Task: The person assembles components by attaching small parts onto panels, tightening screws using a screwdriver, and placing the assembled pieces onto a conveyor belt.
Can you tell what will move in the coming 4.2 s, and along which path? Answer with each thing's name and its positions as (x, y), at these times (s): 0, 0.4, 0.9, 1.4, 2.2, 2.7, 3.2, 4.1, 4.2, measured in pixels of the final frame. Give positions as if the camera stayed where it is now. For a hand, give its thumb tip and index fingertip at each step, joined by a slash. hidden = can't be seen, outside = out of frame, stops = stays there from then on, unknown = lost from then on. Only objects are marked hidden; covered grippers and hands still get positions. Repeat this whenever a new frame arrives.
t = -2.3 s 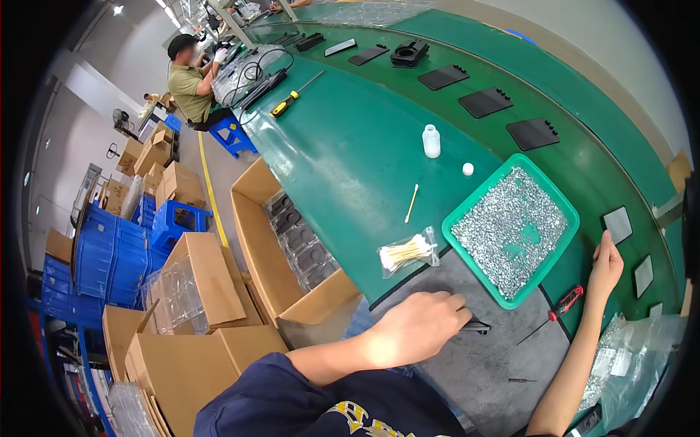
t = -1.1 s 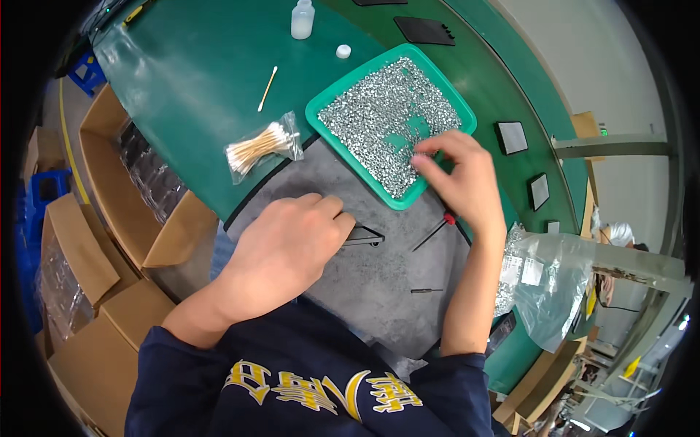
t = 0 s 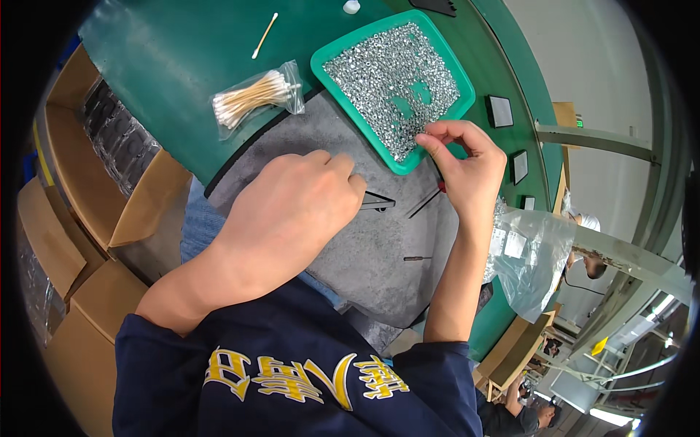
black hinged panel: (366, 201) (367, 202) (367, 203) (366, 204) (358, 184) (265, 110) (261, 127) (373, 210) (338, 224)
small silver nut: (418, 139) (422, 163) (394, 210) (379, 220) (314, 210) (273, 205) (324, 188) (425, 213) (357, 218)
right hand: (423, 142)/(429, 132) (417, 175)/(424, 162) (390, 219)/(395, 211) (378, 222)/(387, 214) (385, 218)/(391, 209) (311, 216)/(306, 203) (341, 197)/(336, 183) (410, 214)/(426, 200) (356, 224)/(364, 211)

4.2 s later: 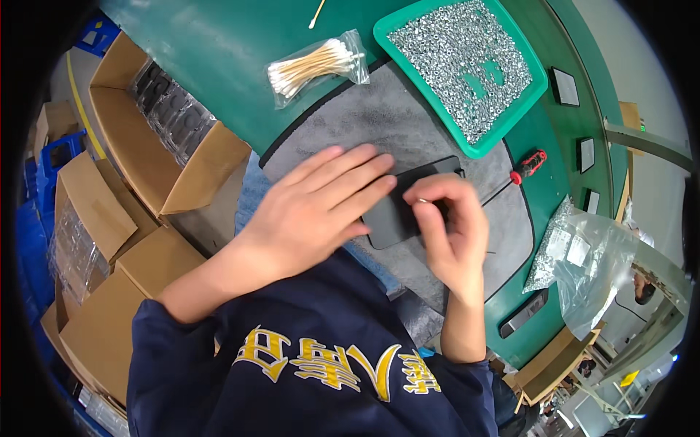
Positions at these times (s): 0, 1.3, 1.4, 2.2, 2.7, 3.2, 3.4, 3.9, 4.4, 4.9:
black hinged panel: (401, 205) (413, 199) (413, 199) (412, 190) stops
red and black screwdriver: (518, 175) (513, 174) (517, 175) (438, 184) (442, 175) (439, 181) (442, 177) (441, 181) (428, 191) (447, 165)
small silver nut: (422, 201) (488, 230) stops
left hand: (362, 224)/(383, 174) (370, 250)/(385, 241) (370, 253)/(386, 242) (429, 250)/(445, 223) (428, 248)/(447, 222) (430, 247)/(450, 220) (427, 247)/(448, 220) (429, 246)/(450, 218) (429, 248)/(446, 222) (424, 253)/(444, 218)
right hand: (421, 208)/(431, 194) (524, 190)/(524, 167) (526, 182)/(524, 158) (443, 199)/(438, 178) (444, 194)/(439, 172) (445, 191)/(442, 169) (444, 196)/(439, 174) (449, 190)/(445, 168) (438, 202)/(432, 180) (448, 191)/(445, 168)

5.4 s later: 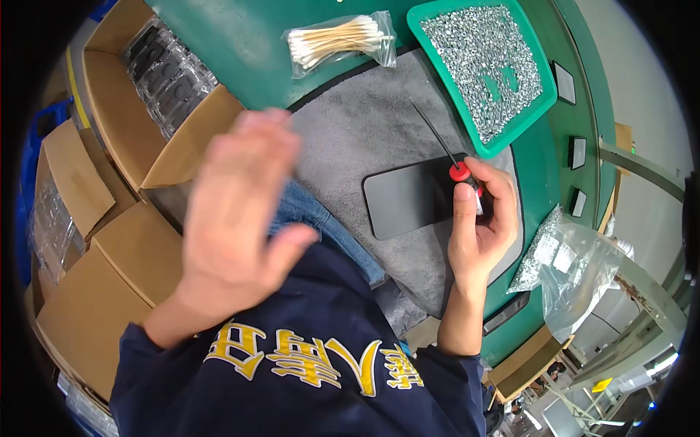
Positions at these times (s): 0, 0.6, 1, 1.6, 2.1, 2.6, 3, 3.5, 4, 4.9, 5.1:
black hinged panel: (415, 197) (415, 197) (415, 197) (415, 197) (415, 197) (415, 197) (415, 197) (415, 197) (415, 197) (436, 193) (440, 195)
red and black screwdriver: (459, 172) (440, 201) (389, 220) (351, 245) (332, 239) (330, 239) (316, 257) (328, 268) (373, 232) (526, 224) (522, 201)
left hand: (305, 214)/(269, 118) (344, 206)/(344, 139) (304, 185)/(301, 122) (291, 181)/(290, 126) (272, 185)/(272, 132) (265, 204)/(265, 148) (264, 221)/(264, 162) (268, 220)/(268, 162) (274, 228)/(277, 173) (402, 219)/(453, 170) (408, 205)/(456, 156)
right hand: (447, 189)/(458, 165) (437, 216)/(449, 189) (374, 249)/(376, 221) (348, 261)/(344, 234) (342, 249)/(333, 229) (370, 233)/(365, 207) (350, 257)/(344, 234) (380, 246)/(382, 224) (379, 251)/(382, 232) (516, 230)/(524, 220) (511, 209)/(521, 199)

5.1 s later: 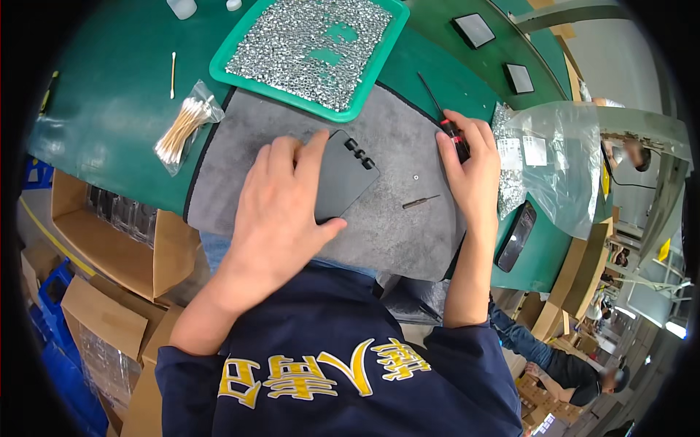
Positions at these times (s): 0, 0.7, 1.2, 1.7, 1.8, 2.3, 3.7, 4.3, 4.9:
black hinged panel: (340, 178) (308, 185) (326, 177) (322, 176) (320, 178) (313, 178) (310, 157) (323, 156) (324, 157)
red and black screwdriver: (448, 125) (447, 129) (447, 129) (447, 129) (447, 129) (447, 129) (497, 121) (449, 145) (390, 137)
small silver nut: (416, 177) (408, 178) (381, 184) (350, 170) (347, 173) (342, 170) (325, 157) (320, 162) hidden
left hand: (325, 203)/(326, 138) (289, 206)/(301, 183) (308, 193)/(315, 168) (309, 193)/(322, 166) (304, 193)/(320, 163) (302, 190)/(313, 160) (276, 169)/(275, 160) (277, 177)/(279, 176) (276, 181)/(279, 181)
right hand: (444, 138)/(448, 123) (419, 185)/(418, 179) (385, 188)/(384, 183) (353, 180)/(352, 171) (347, 184)/(349, 173) (344, 185)/(348, 171) (507, 146)/(512, 133) (631, 90)/(573, 176) (536, 38)/(495, 157)

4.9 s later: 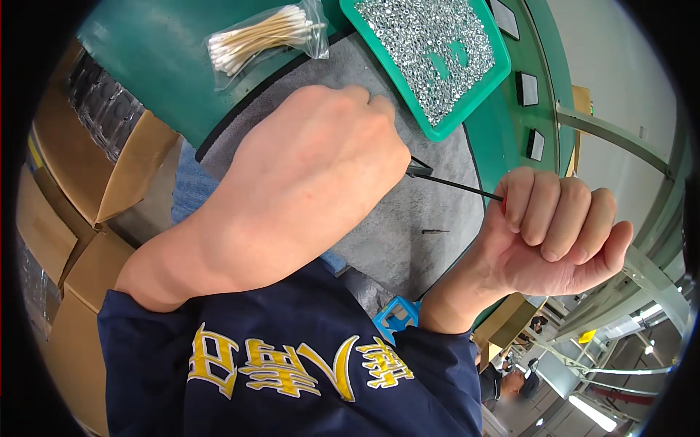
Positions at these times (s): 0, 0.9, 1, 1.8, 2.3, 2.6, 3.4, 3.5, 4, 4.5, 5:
black hinged panel: (413, 167) (403, 172) (403, 172) (344, 172) (313, 178) (307, 183) (307, 186) (307, 187) (318, 158) (344, 131) (346, 131)
red and black screwdriver: (502, 199) (471, 247) (469, 248) (423, 234) (358, 273) (351, 277) (338, 280) (338, 279) (371, 196) (508, 226) (505, 220)
left hand: (341, 160)/(345, 162) (349, 152)/(353, 156) (348, 152)/(351, 156) (332, 177)/(353, 158) (317, 175)/(364, 146) (311, 178)/(360, 147) unknown
right hand: (629, 227)/(577, 267) (562, 337)/(496, 345) (554, 345)/(489, 349) (418, 405)/(415, 377) (369, 412)/(387, 386) (369, 412)/(394, 384) (364, 418)/(387, 383) (367, 416)/(389, 380) (362, 334)/(401, 329) (581, 209)/(556, 257) (595, 218)/(566, 263)

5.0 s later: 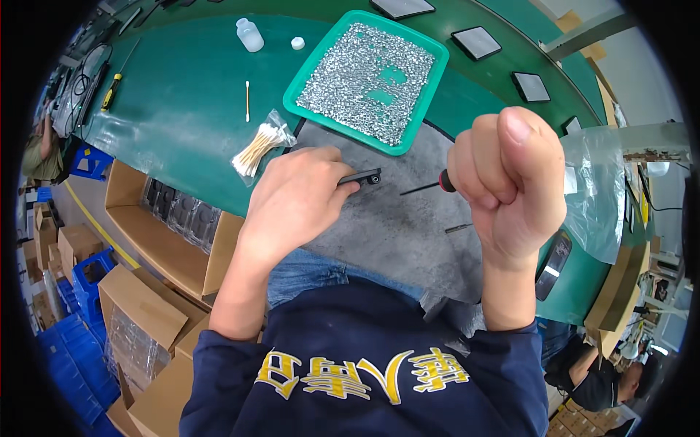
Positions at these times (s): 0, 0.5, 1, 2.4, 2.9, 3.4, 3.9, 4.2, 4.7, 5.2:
black hinged panel: (353, 178) (358, 178) (361, 194) (345, 159) (310, 5) outside stops
black hinged panel: (401, 7) (401, 7) (401, 7) (401, 7) (401, 7) (401, 7) outside (326, 134) (342, 180) (315, 191)
red and black screwdriver: (445, 181) (409, 163) (376, 219) (433, 173) stops
left hand: (344, 188)/(337, 185) (350, 185)/(341, 187) (340, 210)/(348, 193) (332, 176)/(339, 148) outside outside outside (346, 135)/(368, 93) (347, 185)/(363, 170) (297, 210)/(288, 179)
right hand: (500, 114)/(513, 181) (443, 99)/(471, 164) (304, 262)/(375, 282) (484, 92)/(475, 91) (480, 78)/(481, 105) (472, 76)/(478, 103) (475, 75)/(480, 102) (481, 71)/(482, 98) (461, 74)/(460, 81) (423, 102)/(420, 83)

